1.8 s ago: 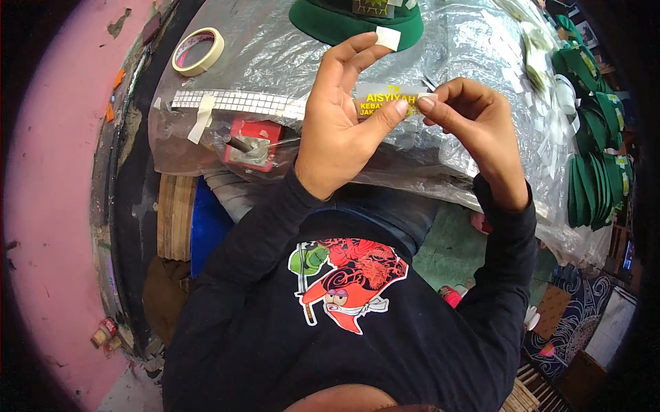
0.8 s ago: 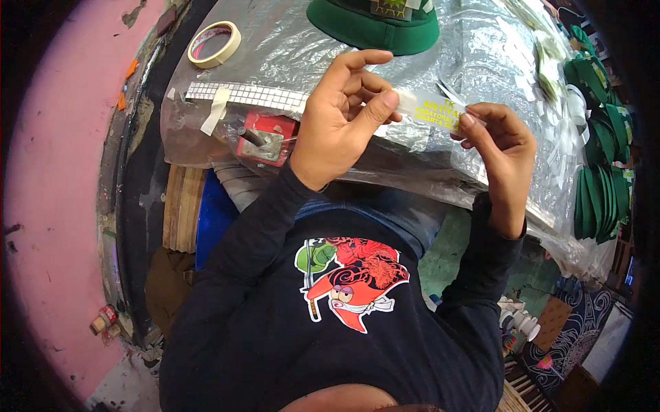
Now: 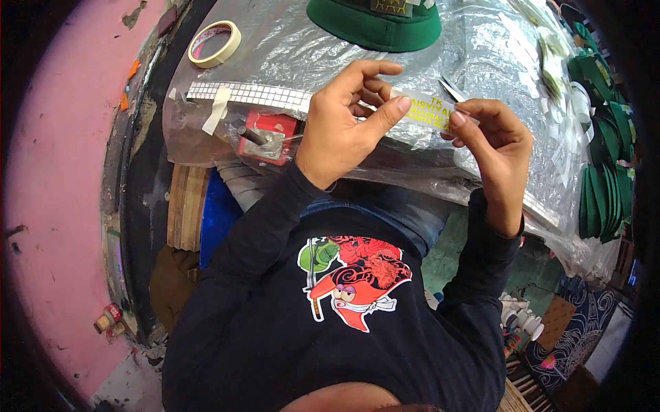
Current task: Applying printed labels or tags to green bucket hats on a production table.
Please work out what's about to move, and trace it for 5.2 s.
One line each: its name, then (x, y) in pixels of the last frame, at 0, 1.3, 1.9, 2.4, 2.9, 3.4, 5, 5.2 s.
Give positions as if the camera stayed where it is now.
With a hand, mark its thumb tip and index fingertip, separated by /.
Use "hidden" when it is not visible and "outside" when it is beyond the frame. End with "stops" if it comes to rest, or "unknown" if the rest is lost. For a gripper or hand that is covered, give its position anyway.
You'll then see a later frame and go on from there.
green bucket hat with taped sun logo: (374, 21) (374, 21) outside outside outside (413, 2) (386, 88) (392, 84)
clear label with yellow text: (426, 110) (456, 71) (400, 65) (406, 50) (403, 16) (516, 91) (391, 51) (352, 84)
small piece of masking tape: (398, 99) (433, 66) (381, 54) (390, 34) outside hidden (341, 22) (313, 66)
left hand: (404, 106)/(396, 71) (368, 43)/outside outside outside outside (394, 67)/(400, 54) (376, 102)/(377, 108) (278, 68)/(257, 48)
right hand: (456, 119)/(456, 107) (481, 81)/(482, 76) (420, 75)/(423, 73) (426, 64)/(424, 64) (422, 33)/(420, 31) (515, 109)/(512, 82) (451, 92)/(453, 80) (409, 108)/(413, 102)

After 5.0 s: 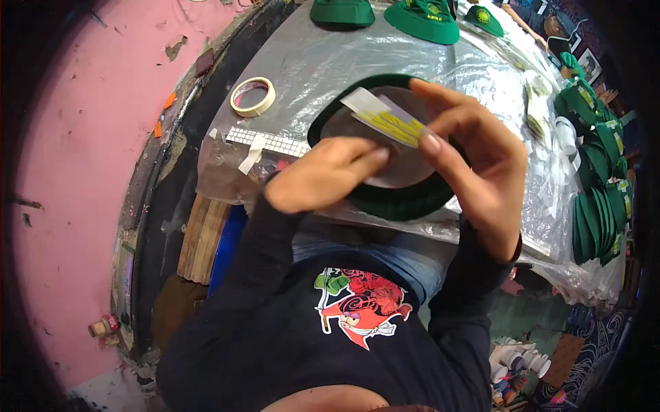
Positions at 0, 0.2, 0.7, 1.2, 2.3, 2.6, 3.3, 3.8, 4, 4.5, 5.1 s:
green bucket hat with taped sun logo: (387, 146) (390, 143) (387, 144) (371, 122) (370, 120) (364, 119) (386, 121) (422, 117) (400, 119) (391, 135) (390, 135)
clear label with yellow text: (390, 122) (364, 144) (454, 171) (433, 146) (397, 167) (367, 164) (454, 166) (503, 190) (503, 181) (408, 116) (406, 114)
small piece of masking tape: (360, 102) (339, 129) (452, 151) (422, 132) (385, 157) (352, 151) (447, 148) (501, 173) (499, 162) (374, 100) (374, 102)
left hand: (381, 158)/(382, 162) (314, 128)/(299, 110) (408, 73)/(392, 68) (316, 111)/(339, 93) (295, 132)/(319, 118) (293, 137)/(307, 118) (363, 120)/(374, 111) (418, 163)/(432, 139) (414, 167)/(430, 145) (419, 175)/(434, 151) (421, 178)/(436, 152)
right hand: (426, 146)/(429, 138) (403, 160)/(406, 156) (467, 182)/(469, 186) (447, 156)/(450, 154) (412, 175)/(414, 173) (383, 173)/(384, 170) (464, 181)/(467, 178) (513, 203)/(513, 197) (513, 196)/(513, 190) (433, 120)/(433, 107) (435, 118)/(424, 101)

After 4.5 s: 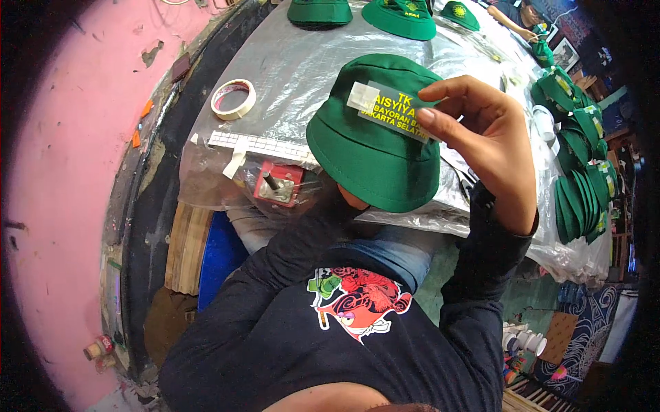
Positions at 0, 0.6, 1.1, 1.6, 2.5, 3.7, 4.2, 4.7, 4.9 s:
green bucket hat with taped sun logo: (376, 131) (376, 131) (374, 133) (374, 133) (373, 138) (376, 137) (391, 145) (383, 130) (371, 129)
clear label with yellow text: (396, 111) (394, 110) (401, 110) (393, 107) (387, 107) (406, 117) (431, 142) (428, 112) (412, 113)
small piece of masking tape: (362, 97) (362, 99) (371, 96) (363, 100) (352, 101) (376, 113) (405, 136) (412, 110) (387, 113)
left hand: (404, 169)/(418, 145) (406, 172)/(419, 146) (405, 174)/(418, 146) (405, 176)/(416, 147) (397, 184)/(405, 153) (402, 184)/(408, 155) (411, 187)/(420, 163) (399, 209)/(420, 166) (343, 139)/(390, 109)
right hand: (421, 115)/(420, 102) (422, 113)/(412, 97) (425, 115)/(415, 99) (417, 117)/(414, 99) (405, 117)/(423, 113) (366, 224)/(396, 109) (363, 234)/(395, 124) (436, 189)/(425, 184) (405, 198)/(406, 175)

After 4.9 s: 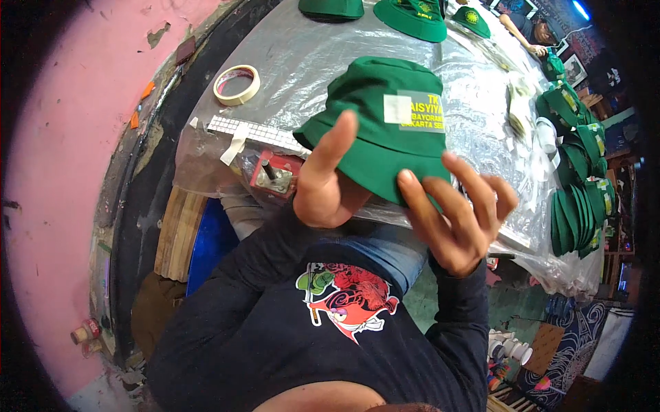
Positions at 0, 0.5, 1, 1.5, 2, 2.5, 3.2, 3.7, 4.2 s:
green bucket hat with taped sun logo: (379, 124) (370, 117) (365, 112) (362, 105) (353, 102) (353, 108) (348, 103) (354, 109) (372, 91)
clear label with yellow text: (423, 111) (427, 113) (424, 107) (385, 76) (347, 68) (362, 80) (360, 75) (368, 84) (353, 47)
small piece of masking tape: (397, 109) (392, 108) (388, 107) (356, 76) (315, 65) (328, 71) (328, 67) (336, 75) (323, 47)
small piece of masking tape: hidden hidden hidden (406, 78) (382, 74) (392, 90) (397, 87) (403, 94) (387, 53)
left hand: (351, 131)/(401, 105) (351, 126)/(393, 101) (346, 117)/(387, 96) (284, 89)/(353, 71) (337, 116)/(369, 94) (345, 140)/(361, 106) (336, 135)/(360, 104) (349, 140)/(370, 113) (287, 75)/(356, 48)
right hand: (408, 197)/(412, 174) (378, 192)/(398, 110) (383, 174)/(404, 93) (400, 183)/(453, 118) (391, 169)/(411, 111) (426, 116)/(405, 75) (390, 146)/(395, 93) (410, 138)/(422, 82) (430, 164)/(464, 162)

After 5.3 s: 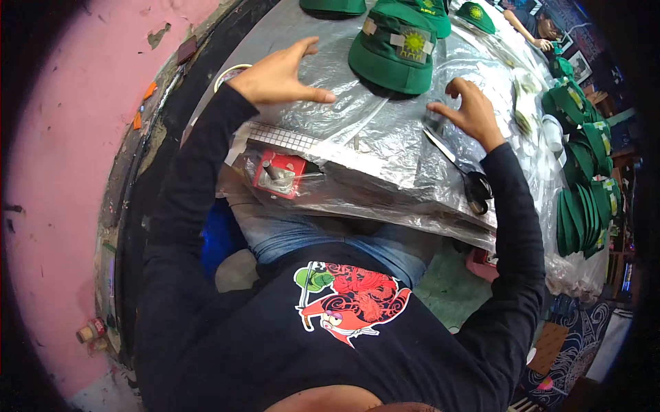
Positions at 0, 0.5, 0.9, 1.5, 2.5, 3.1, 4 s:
clear label with yellow text: (368, 27) (365, 31) (353, 24) (358, 26) (351, 24) (355, 27) hidden
small piece of masking tape: (371, 29) (367, 33) (356, 26) (362, 29) (351, 27) (359, 30) (348, 25)
left hand: (330, 96)/(314, 39) (378, 70)/(354, 9) (365, 64)/(344, 8) (363, 67)/(349, 28) (357, 62)/(347, 38) (361, 65)/(347, 33) (348, 63)/(345, 37)
right hand: (431, 106)/(450, 94) (416, 78)/(428, 45) (411, 80)/(423, 52) (420, 79)/(433, 55) (414, 78)/(428, 53) stops

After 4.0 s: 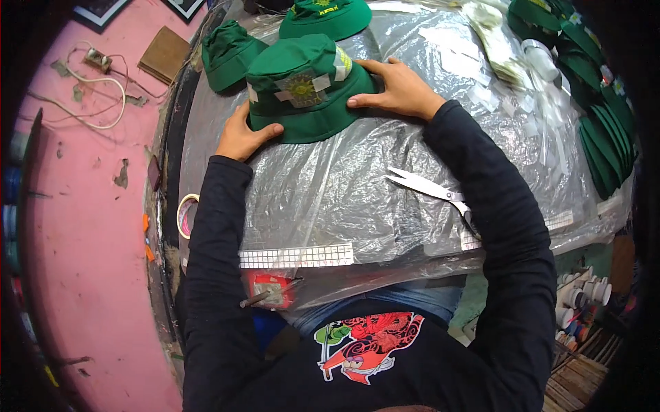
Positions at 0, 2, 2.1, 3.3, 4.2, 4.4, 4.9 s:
green bucket hat with taped sun logo: (304, 89) (309, 70) (308, 68) hidden hidden hidden hidden
small piece of masking tape: (253, 94) (261, 72) (259, 72) hidden hidden hidden hidden
left hand: (282, 128)/(266, 98) (283, 111)/(245, 75) (281, 110)/(243, 75) (247, 101)/(254, 90) (254, 105)/(257, 100) stops
right hand: (351, 105)/(356, 61) (350, 88)/(360, 53) (349, 87)/(358, 54) unknown

